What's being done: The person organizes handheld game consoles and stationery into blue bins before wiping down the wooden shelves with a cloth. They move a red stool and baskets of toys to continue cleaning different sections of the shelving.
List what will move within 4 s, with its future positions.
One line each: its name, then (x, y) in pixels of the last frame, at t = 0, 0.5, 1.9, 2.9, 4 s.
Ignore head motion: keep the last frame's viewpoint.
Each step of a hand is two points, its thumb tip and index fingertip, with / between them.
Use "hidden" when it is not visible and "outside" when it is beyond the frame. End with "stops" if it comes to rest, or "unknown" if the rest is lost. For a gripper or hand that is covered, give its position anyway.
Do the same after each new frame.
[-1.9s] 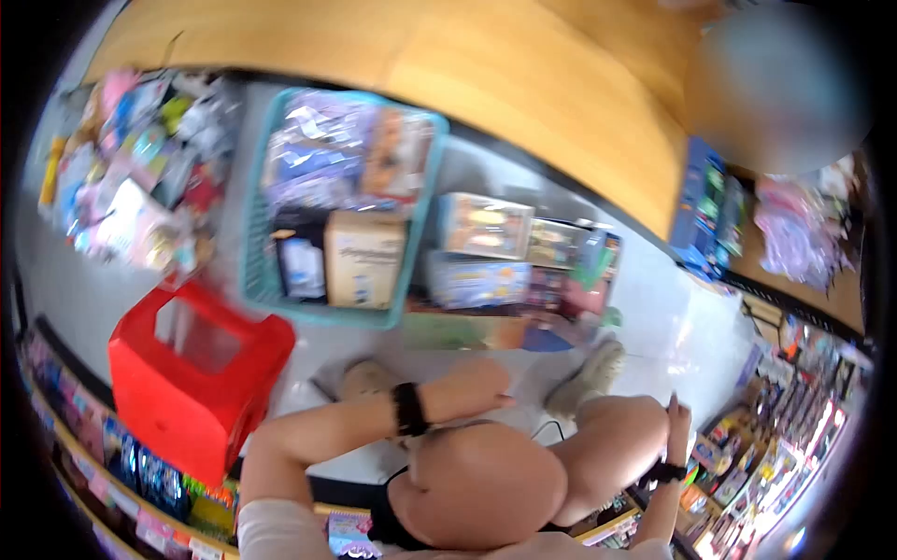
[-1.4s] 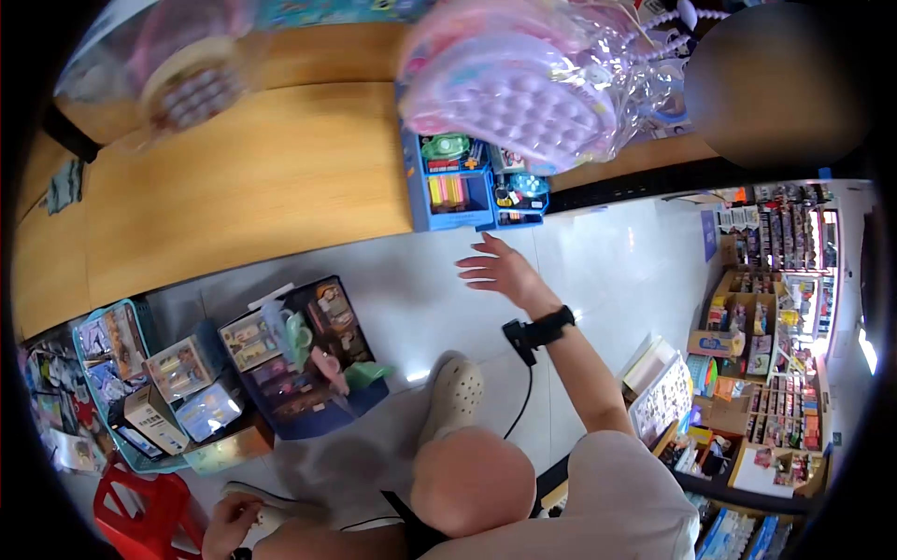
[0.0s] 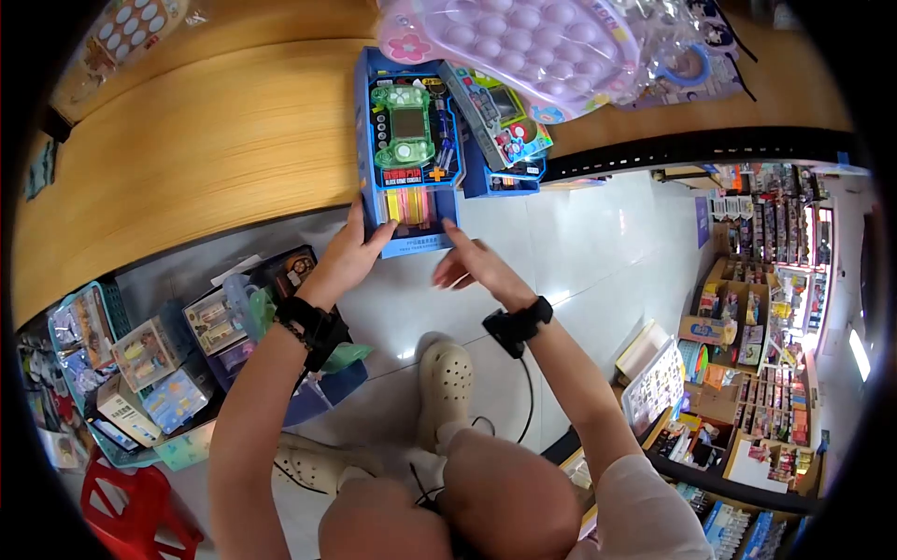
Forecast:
blue bin with translucent green console: (408, 151) (422, 153) (428, 292) (374, 280) (374, 280)
blue bin with long stationery packs: (491, 175) (491, 175) (491, 175) (491, 175) (481, 227)
boxed lime-green game console: (498, 116) (473, 108) (509, 95) (509, 95) (488, 190)
blue game console in blister pack: (517, 168) (517, 168) (517, 168) (517, 168) (512, 269)
left hand: (393, 221)/(366, 190) (404, 224)/(363, 193) (401, 400)/(377, 337) (400, 420)/(393, 405) (481, 259)/(444, 221)
right hand: (446, 231)/(443, 273) (477, 143)/(531, 97) (469, 294)/(461, 287) (426, 267)/(424, 249) (510, 310)/(509, 288)

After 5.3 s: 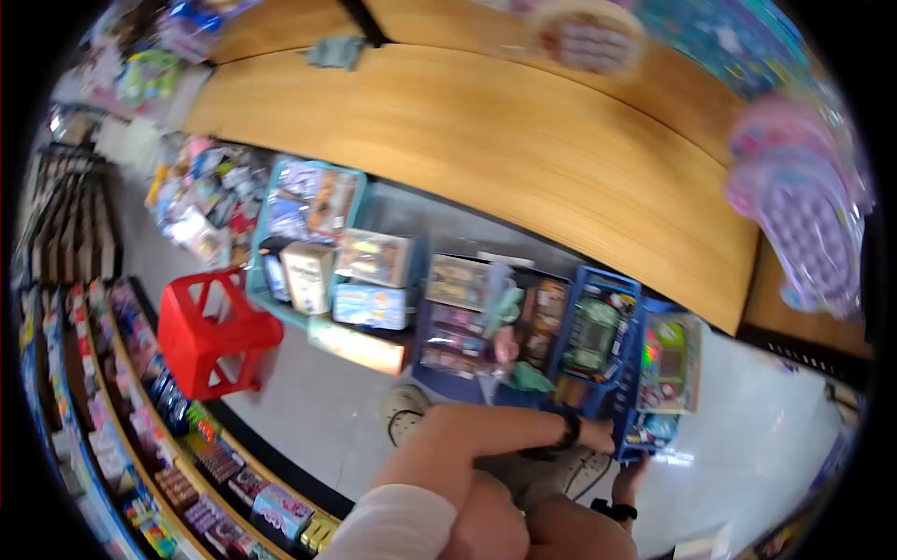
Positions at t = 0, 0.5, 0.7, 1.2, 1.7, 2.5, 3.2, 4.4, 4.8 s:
boxed lime-green game console: (670, 361) (684, 368) (705, 366) (705, 366) (705, 366) (663, 396) (579, 315) (581, 372) (649, 376)
blue game console in blister pack: (655, 426) (669, 413) (674, 408) (686, 396) (686, 396) (686, 396) (694, 392) (683, 374) (683, 374)
left hand: (607, 451)/(603, 438) (632, 441)/(627, 410) (640, 434)/(611, 405) (624, 420)/(608, 400) (608, 418)/(602, 403) (645, 404)/(648, 362) (559, 333)/(553, 315) (564, 376)/(561, 348) (603, 376)/(600, 343)
right hand: (645, 454)/(639, 443) (643, 446)/(638, 432) (648, 440)/(637, 431) (628, 482)/(622, 478) (718, 408)/(725, 414) (684, 451)/(687, 434) (678, 396)/(709, 387) (652, 396)/(663, 376) (675, 414)/(698, 396)

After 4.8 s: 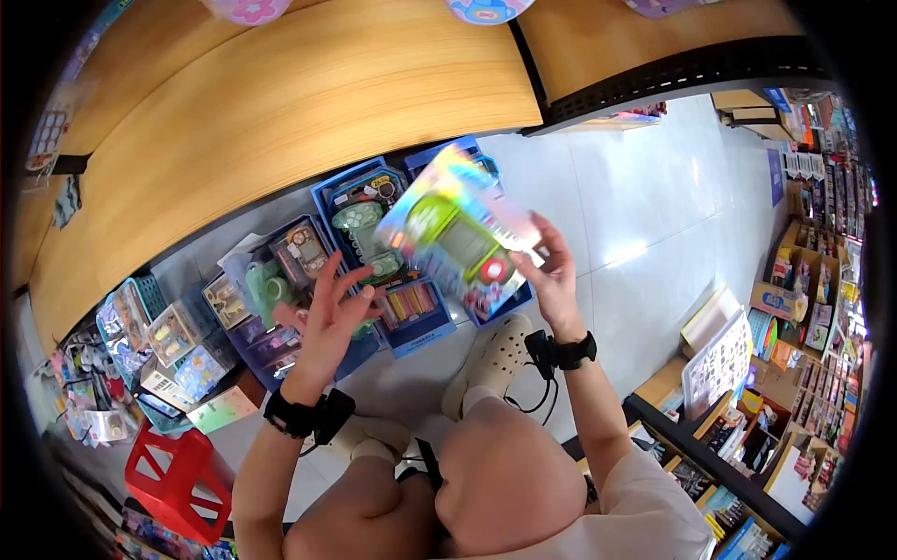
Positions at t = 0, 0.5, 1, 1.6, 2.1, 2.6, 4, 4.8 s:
boxed lime-green game console: (460, 235) (470, 204) stops
gray-green cleaning cloth: (67, 200) (67, 200) (67, 200) (67, 200) (67, 200) (67, 200) (224, 178) (498, 103)
left hand: (363, 291)/(347, 257) (336, 301)/(345, 295) (317, 310)/(311, 331) (134, 321)/(125, 298) (100, 270)/(91, 262) (82, 200)/(77, 202) (181, 348)/(174, 322) (212, 362)/(212, 327)
right hand: (513, 258)/(532, 217) (499, 247)/(519, 225) (545, 245)/(539, 228) (190, 267)/(178, 215) (158, 253)/(148, 196) (163, 246)/(151, 193) (154, 249)/(145, 219) (475, 118)/(492, 87)

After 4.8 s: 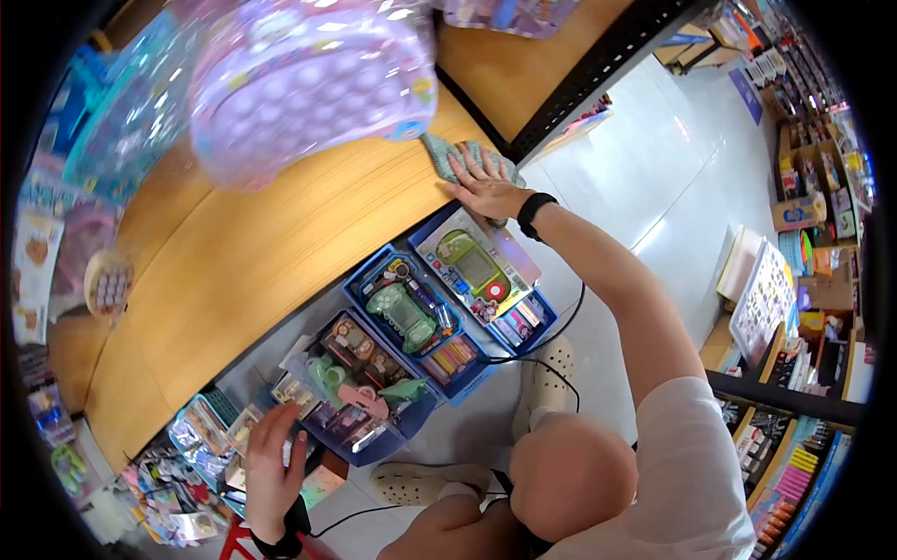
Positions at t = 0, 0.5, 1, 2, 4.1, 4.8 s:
gray-green cleaning cloth: (469, 164) (429, 120) (405, 169) (259, 198) (382, 96) (208, 302)
left hand: (298, 438)/(294, 412) (345, 467)/(337, 446) (353, 437)/(344, 413) (357, 448)/(343, 416) (306, 509)/(295, 494) (285, 516)/(273, 501)
right hand: (449, 191)/(455, 157) (402, 115)/(424, 94) (410, 172)/(412, 152) (253, 247)/(246, 231) (344, 141)/(351, 138) (197, 361)/(195, 347)

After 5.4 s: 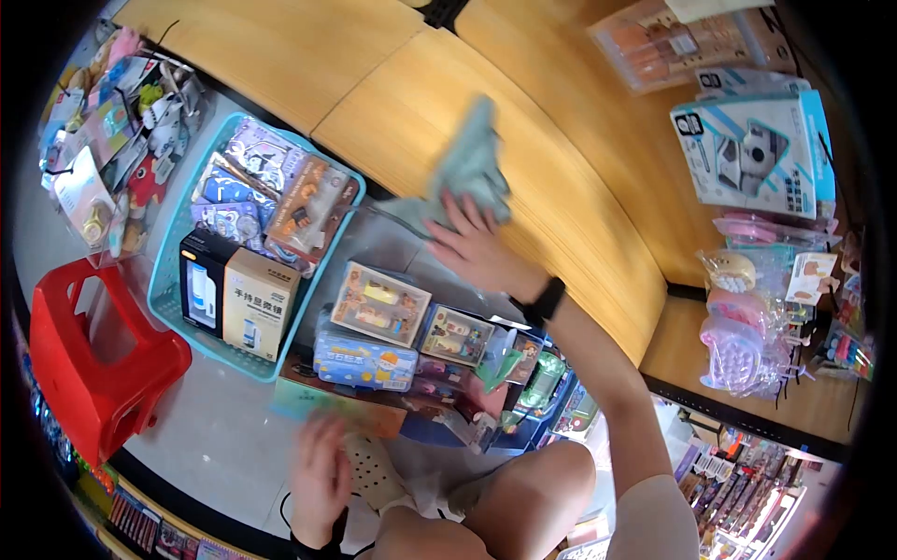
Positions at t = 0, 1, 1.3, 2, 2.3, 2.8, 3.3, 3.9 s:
gray-green cleaning cloth: (467, 171) (437, 139) (434, 139) (435, 137) (436, 136) (451, 135) (312, 70) (547, 123)
red plastic stool: (102, 357) (107, 389) (98, 393) (112, 415) (109, 406) (90, 383) (100, 369) (115, 351)
left hand: (333, 455)/(329, 426) (98, 411)/(70, 388) (97, 403)/(69, 374) (99, 404)/(71, 380) (98, 404)/(72, 378) (92, 400)/(69, 372) unknown
right hand: (439, 253)/(435, 224) (414, 223)/(419, 187) (418, 229)/(421, 183) unknown

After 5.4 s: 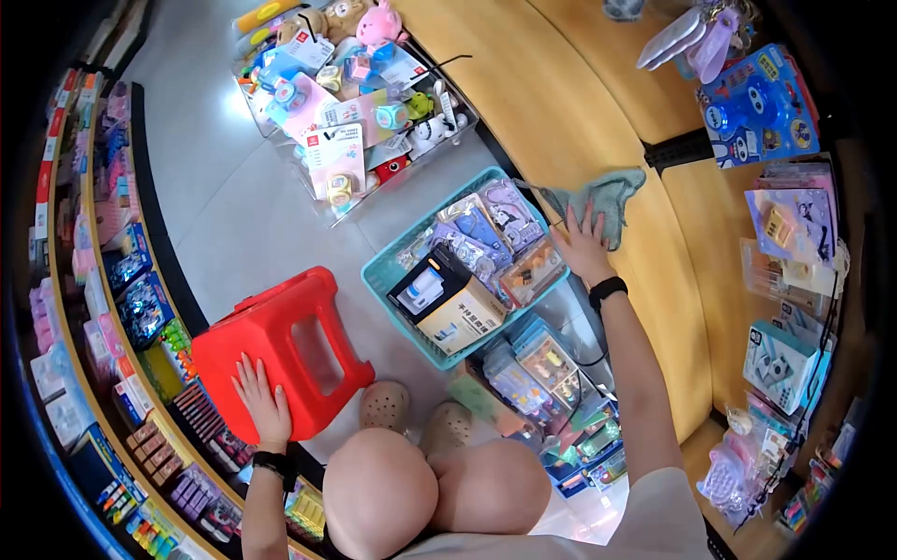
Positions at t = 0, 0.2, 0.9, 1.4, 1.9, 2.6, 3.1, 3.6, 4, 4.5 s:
gray-green cleaning cloth: (600, 203) (602, 203) (600, 205) (601, 199) (603, 193) outside outside (422, 492) (521, 354) (547, 126)
red plastic stool: (280, 358) (271, 370) (251, 371) (241, 346) (317, 372) (270, 353) stops
left hand: (278, 386)/(257, 358) (266, 394)/(244, 369) (266, 392)/(238, 367) (256, 407)/(243, 376) (189, 329)/(193, 328) (162, 194)/(169, 199) unknown

